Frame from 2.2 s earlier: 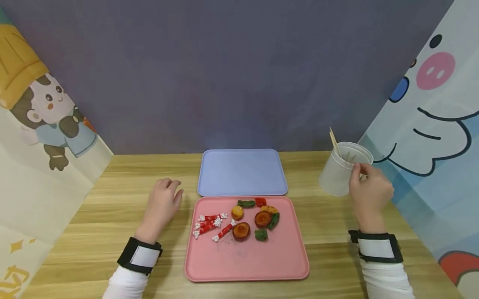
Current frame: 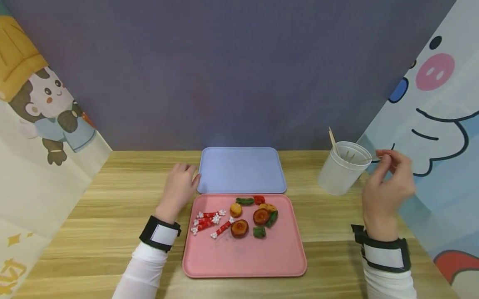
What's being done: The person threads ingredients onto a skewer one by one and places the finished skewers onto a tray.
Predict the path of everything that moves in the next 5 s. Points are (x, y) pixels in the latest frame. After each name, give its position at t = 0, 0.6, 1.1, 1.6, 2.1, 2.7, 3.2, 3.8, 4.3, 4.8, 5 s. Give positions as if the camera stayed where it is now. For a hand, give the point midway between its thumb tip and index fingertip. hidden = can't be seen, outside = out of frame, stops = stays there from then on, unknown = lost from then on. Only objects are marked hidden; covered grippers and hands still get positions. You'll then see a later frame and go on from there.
thin wooden skewer: (359, 162) (367, 161) (352, 164) (319, 168) (300, 172) (291, 176) (289, 178) (278, 174) (267, 168) (266, 171) (271, 175)
left hand: (199, 172) (208, 165) (220, 162) (237, 159) (256, 166) (278, 184) (280, 186) (277, 181) (272, 177) (272, 175) (275, 174)
right hand: (393, 152) (406, 154) (390, 155) (343, 160) (325, 163) (313, 169) (309, 171) (306, 167) (296, 179) (294, 191) (291, 194)

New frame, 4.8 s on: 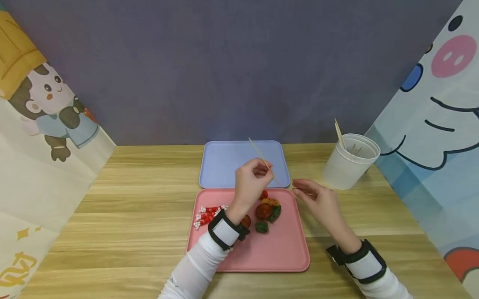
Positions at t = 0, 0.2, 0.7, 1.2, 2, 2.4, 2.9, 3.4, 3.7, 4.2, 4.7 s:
thin wooden skewer: (268, 166) (273, 171) (278, 174) (287, 179) (302, 181) (303, 181) (306, 180) (303, 176) (298, 173) (290, 174) (283, 172)
brown-orange mushroom cap: (263, 212) (263, 212) (263, 212) (263, 212) (263, 212) (264, 211) (264, 211) (257, 196) (248, 181) (238, 165) (232, 151)
left hand: (274, 170) (277, 170) (280, 173) (277, 193) (269, 212) (270, 214) (270, 214) (261, 199) (253, 185) (243, 166) (236, 152)
right hand: (297, 187) (294, 189) (296, 191) (310, 195) (324, 196) (325, 196) (326, 195) (324, 191) (319, 188) (313, 187) (309, 184)

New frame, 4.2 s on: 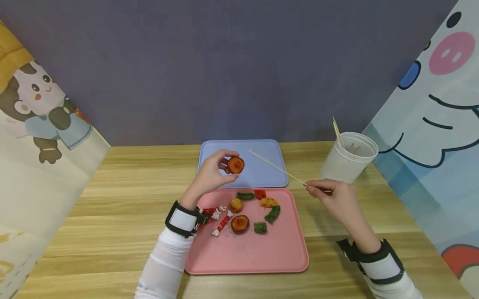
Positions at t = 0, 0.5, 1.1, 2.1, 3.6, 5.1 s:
thin wooden skewer: (288, 174) (281, 172) (282, 174) (282, 174) (276, 176) (276, 179)
brown-orange mushroom cap: (236, 165) (229, 151) (234, 153) (238, 155) (264, 171) (272, 178)
left hand: (240, 166) (233, 151) (237, 153) (241, 155) (266, 171) (276, 179)
right hand: (311, 187) (307, 184) (308, 185) (307, 186) (298, 191) (297, 193)

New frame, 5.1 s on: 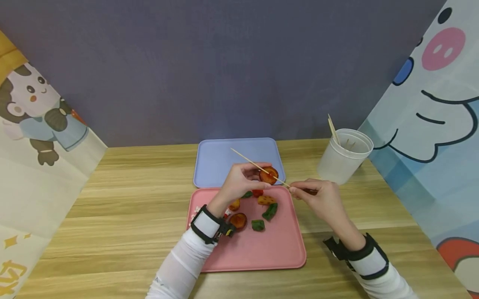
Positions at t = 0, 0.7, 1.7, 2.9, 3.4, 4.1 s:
thin wooden skewer: (272, 176) (271, 178) (272, 176) (288, 180) (299, 187) (309, 188)
brown-orange mushroom cap: (269, 175) (273, 182) (277, 182) (295, 187) (307, 194) (315, 195)
left hand: (273, 176) (279, 181) (281, 182) (267, 206) (266, 216) (262, 226)
right hand: (294, 190) (292, 193) (291, 190) (311, 194) (322, 201) (331, 202)

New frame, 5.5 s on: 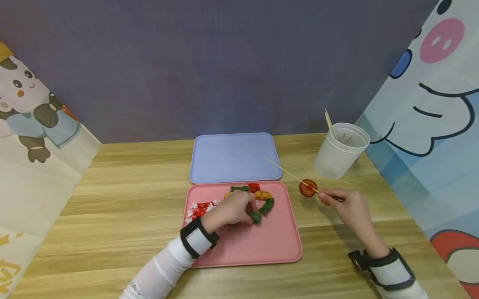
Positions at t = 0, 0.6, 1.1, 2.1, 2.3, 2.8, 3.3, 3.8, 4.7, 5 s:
thin wooden skewer: (302, 182) (296, 179) (292, 179) (284, 174) (282, 172) (278, 175) (280, 174) (283, 173) (274, 177) (273, 178)
brown-orange mushroom cap: (308, 188) (303, 186) (299, 186) (290, 181) (288, 179) (284, 181) (287, 182) (290, 180) (283, 184) (283, 184)
short green pepper piece: (255, 217) (254, 200) (244, 179) (226, 155) (222, 151) (219, 151) (219, 153) (216, 152) (223, 153) (224, 154)
left hand: (256, 221) (254, 202) (246, 182) (224, 157) (220, 154) (218, 154) (222, 151) (219, 150) (224, 154) (225, 155)
right hand: (323, 195) (318, 193) (314, 192) (306, 186) (305, 185) (301, 187) (304, 188) (307, 186) (301, 191) (299, 191)

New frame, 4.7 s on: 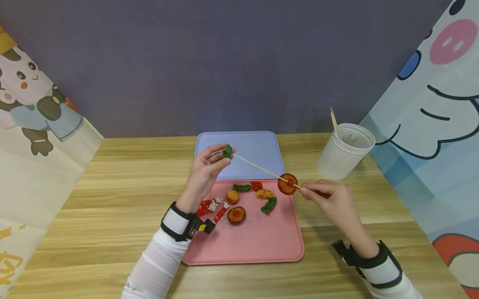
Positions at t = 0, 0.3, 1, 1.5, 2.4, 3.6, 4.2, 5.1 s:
thin wooden skewer: (278, 177) (277, 177) (277, 177) (276, 178) (274, 182) (269, 184) stops
brown-orange mushroom cap: (287, 184) (287, 184) (287, 185) (286, 185) (283, 189) (276, 189) stops
short green pepper piece: (228, 151) (228, 152) (230, 153) (232, 155) (245, 166) (258, 178) stops
left hand: (229, 152) (229, 153) (230, 154) (232, 156) (245, 169) (260, 182) stops
right hand: (305, 192) (303, 191) (303, 192) (303, 192) (300, 195) (292, 195) stops

